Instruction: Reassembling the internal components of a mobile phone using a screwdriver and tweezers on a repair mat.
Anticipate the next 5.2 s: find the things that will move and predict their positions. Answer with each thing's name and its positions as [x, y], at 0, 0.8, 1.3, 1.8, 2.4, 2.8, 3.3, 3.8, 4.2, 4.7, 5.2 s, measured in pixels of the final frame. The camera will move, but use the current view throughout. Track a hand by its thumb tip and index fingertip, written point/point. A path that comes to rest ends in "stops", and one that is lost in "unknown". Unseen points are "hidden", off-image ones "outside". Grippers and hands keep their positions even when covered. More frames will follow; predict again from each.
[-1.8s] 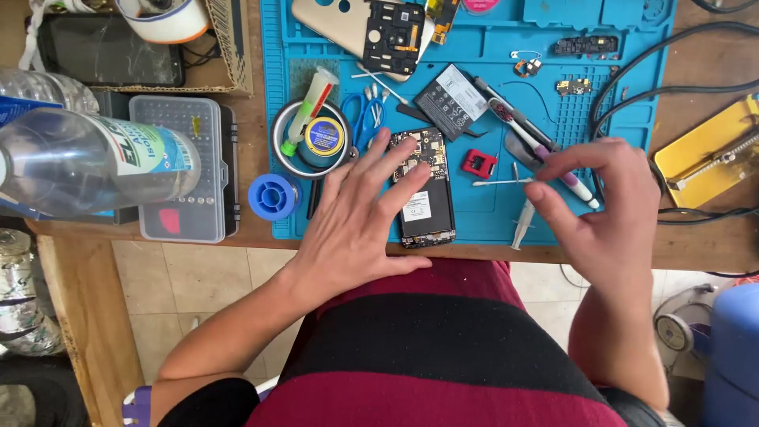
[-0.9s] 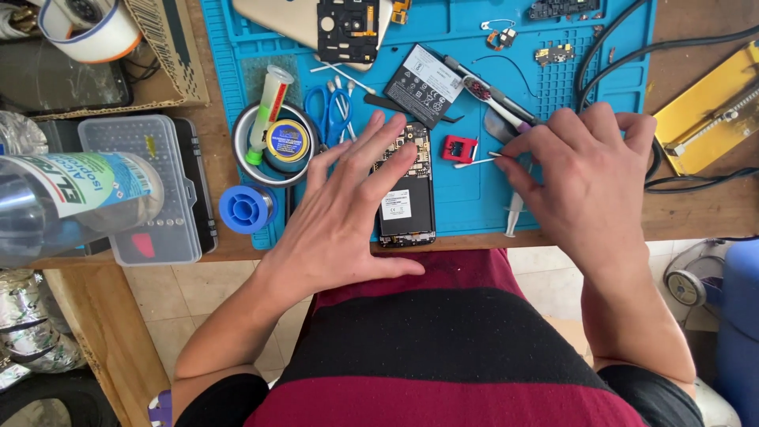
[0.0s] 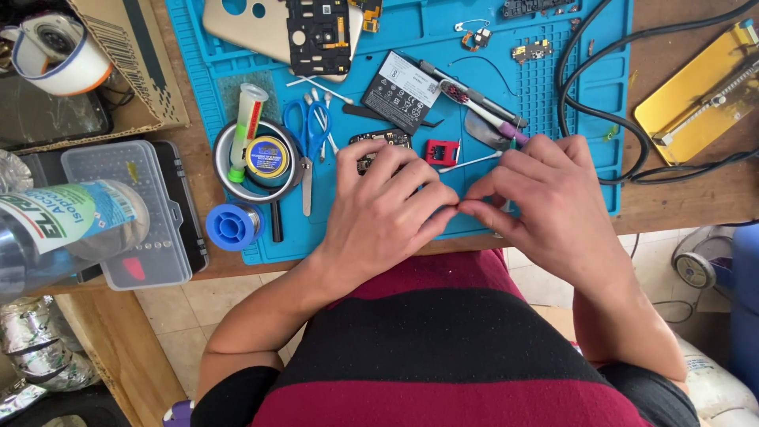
small silver screwdriver bit: [457, 206] [449, 168] [451, 171] [451, 171] [451, 171] [451, 171] [448, 167] [451, 166] [496, 168] [473, 255] [456, 255]
white cotton swab: [470, 163] [471, 162] [468, 193] stops
left hand: [458, 196]/[444, 202] [405, 324]/[354, 289] [356, 275]/[331, 272] [377, 276]/[349, 270] [389, 279]/[361, 269] [411, 283]/[379, 272] [416, 287]/[384, 274] [415, 285]/[384, 273] [415, 282]/[387, 270] [463, 253]/[472, 247] [456, 252]/[449, 243]
right hand: [459, 210]/[477, 200] [467, 158]/[490, 148] [479, 162]/[508, 166] [462, 151]/[466, 138] [482, 153]/[491, 158] [462, 158]/[482, 149] [464, 145]/[486, 158] [472, 155]/[493, 159] [510, 173]/[523, 160] [479, 255]/[478, 252] [491, 236]/[496, 239]

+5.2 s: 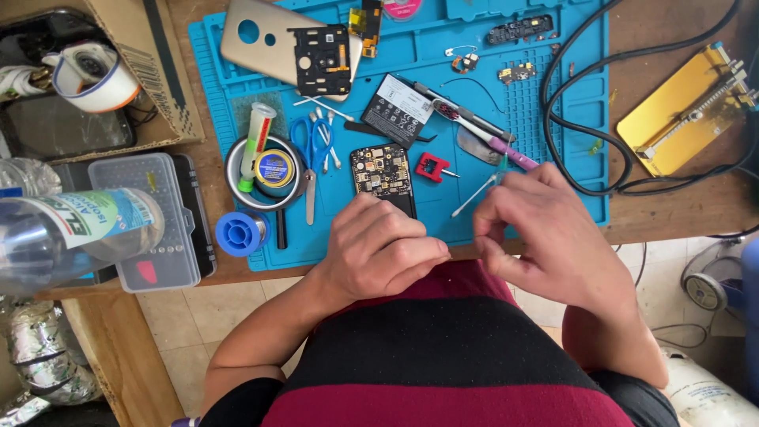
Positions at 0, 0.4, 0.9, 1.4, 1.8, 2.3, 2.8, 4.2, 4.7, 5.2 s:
small silver screwdriver bit: [448, 255] [403, 259] [406, 256] [385, 239] [365, 241] [344, 261] hidden hidden [377, 263] [427, 256]
left hand: [449, 252]/[442, 243] [400, 263]/[397, 260] [402, 265]/[390, 254] [372, 244]/[362, 233] [363, 248]/[362, 232] [344, 259]/[338, 254] [323, 261]/[320, 256] [335, 261]/[326, 257] [369, 268]/[368, 258] [424, 266]/[423, 257]
right hand: [483, 240]/[488, 242] [435, 237]/[461, 228] [412, 263]/[415, 253] [395, 241]/[396, 230] [377, 237]/[377, 239] [370, 210]/[375, 197] outside [246, 24]/outside [524, 146]/[553, 81] [473, 258]/[473, 232]

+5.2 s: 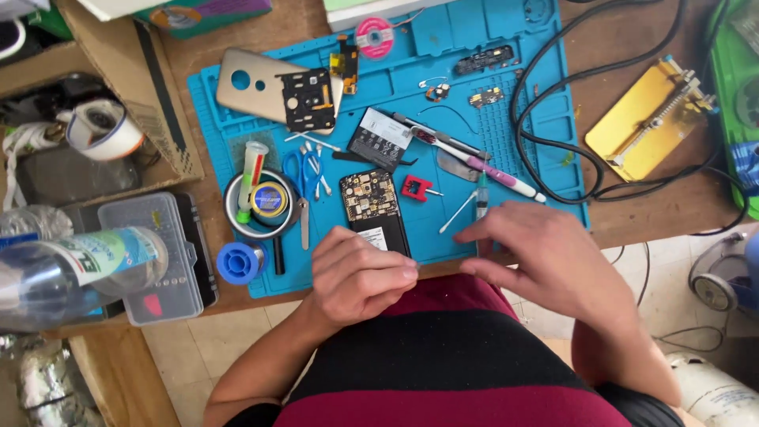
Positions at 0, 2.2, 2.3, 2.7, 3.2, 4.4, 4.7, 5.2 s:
clear plastic tool case: [154, 259] [154, 259] [154, 259] [154, 259] [155, 259] [171, 293] [187, 273] [179, 267]
isopropyl alcohol bottle: [69, 275] hidden hidden outside stops
small silver screwdriver bit: [416, 269] [363, 271] [361, 268] [355, 265] [351, 276] stops
right hand: [462, 269]/[462, 244] [354, 277]/[367, 260] [353, 275]/[365, 259] [348, 270]/[359, 256] [343, 283]/[353, 267] [342, 287]/[353, 271] stops

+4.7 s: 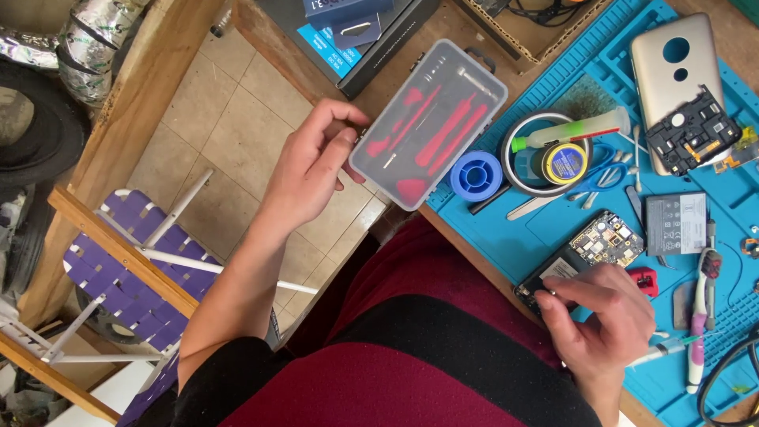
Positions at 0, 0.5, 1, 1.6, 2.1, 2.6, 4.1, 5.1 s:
clear plastic tool case: [428, 125] [445, 118] [442, 130] [446, 127] [451, 103] [434, 116] [446, 127] [446, 127]
red and black screwdriver handle: hidden hidden hidden hidden [429, 67] [429, 67] [429, 67] [446, 71]
small silver screwdriver bit: [551, 292] [554, 294] [562, 305] [557, 296] [559, 288] [538, 285] stops
left hand: [346, 129]/[362, 125] [462, 180]/[455, 134] [504, 170]/[472, 134] [524, 160]/[492, 137] [429, 172]/[408, 124] [386, 110]/[405, 102] [394, 171]/[444, 95] [413, 166]/[400, 138]
right hand: [542, 291]/[558, 288] [543, 295]/[556, 290] [553, 302]/[565, 297] [548, 295]/[561, 290] [554, 290]/[559, 279] [535, 286]/[538, 275] stops

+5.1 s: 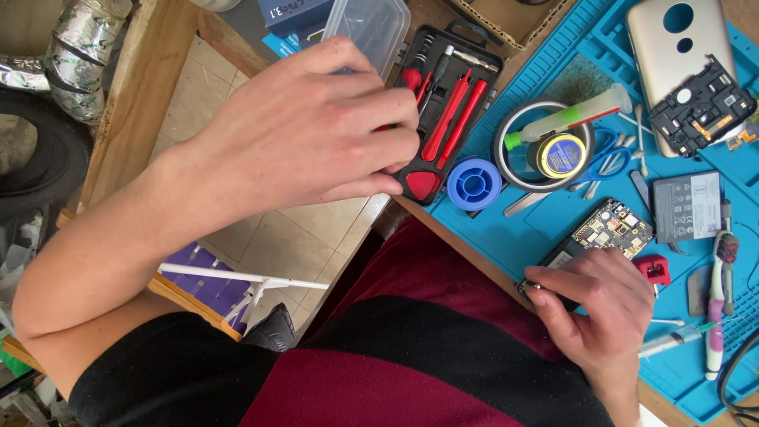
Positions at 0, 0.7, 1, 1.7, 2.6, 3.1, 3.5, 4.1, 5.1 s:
red and black screwdriver handle: [412, 78] [654, 122] outside outside outside outside outside outside outside
small silver screwdriver bit: [535, 285] [577, 317] [371, 330] [359, 379] [710, 348] [710, 356] [717, 351] outside [662, 289]
left hand: [399, 171]/[381, 144] [436, 115]/[432, 95] [668, 40]/outside [717, 115]/outside [719, 374]/[754, 315] [691, 354]/[731, 306] [686, 341]/[729, 276] [692, 355]/[708, 327] [651, 292]/[650, 260]
right hand: [535, 287]/[535, 274] [566, 323]/[540, 305] [387, 337]/[375, 349] [372, 366]/[385, 370] [691, 355]/[669, 334] [665, 345]/[676, 332] [702, 352]/[710, 351] outside [652, 286]/[675, 303]

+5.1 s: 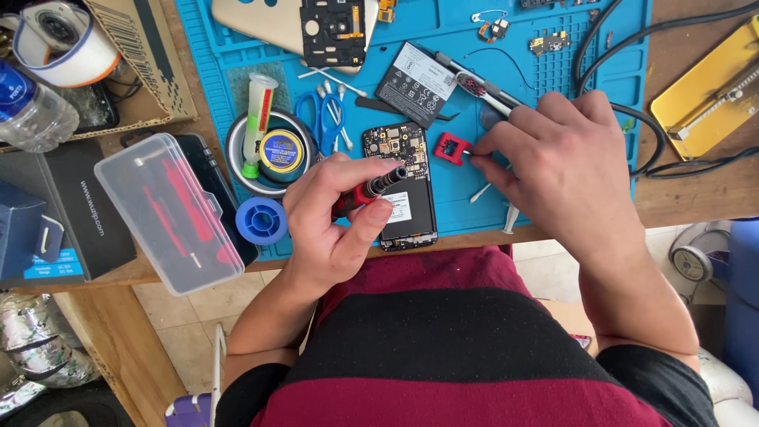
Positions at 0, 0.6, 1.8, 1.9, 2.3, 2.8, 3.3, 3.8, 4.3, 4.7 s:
red and black screwdriver handle: [365, 192] [344, 182] [346, 188] [343, 191] [341, 197] [343, 197] [342, 198] [349, 196] [392, 193] [407, 189]
small silver screwdriver bit: hidden hidden hidden hidden hidden hidden hidden hidden [448, 212] [463, 211]
left hand: [383, 204]/[387, 168] [359, 188]/[368, 156] [362, 196]/[368, 158] [359, 199]/[368, 162] [361, 205]/[366, 169] [361, 206]/[369, 169] [359, 206]/[372, 172] [385, 196]/[381, 174] [444, 213]/[447, 208] [456, 208]/[457, 208]
right hand: [472, 152]/[496, 150] [479, 158]/[495, 159] [438, 138]/[465, 133] [441, 128]/[473, 133] [441, 144]/[463, 133] [445, 138]/[451, 131] [441, 141]/[462, 130] [444, 159]/[455, 143] [457, 224]/[457, 202] [469, 223]/[467, 197]

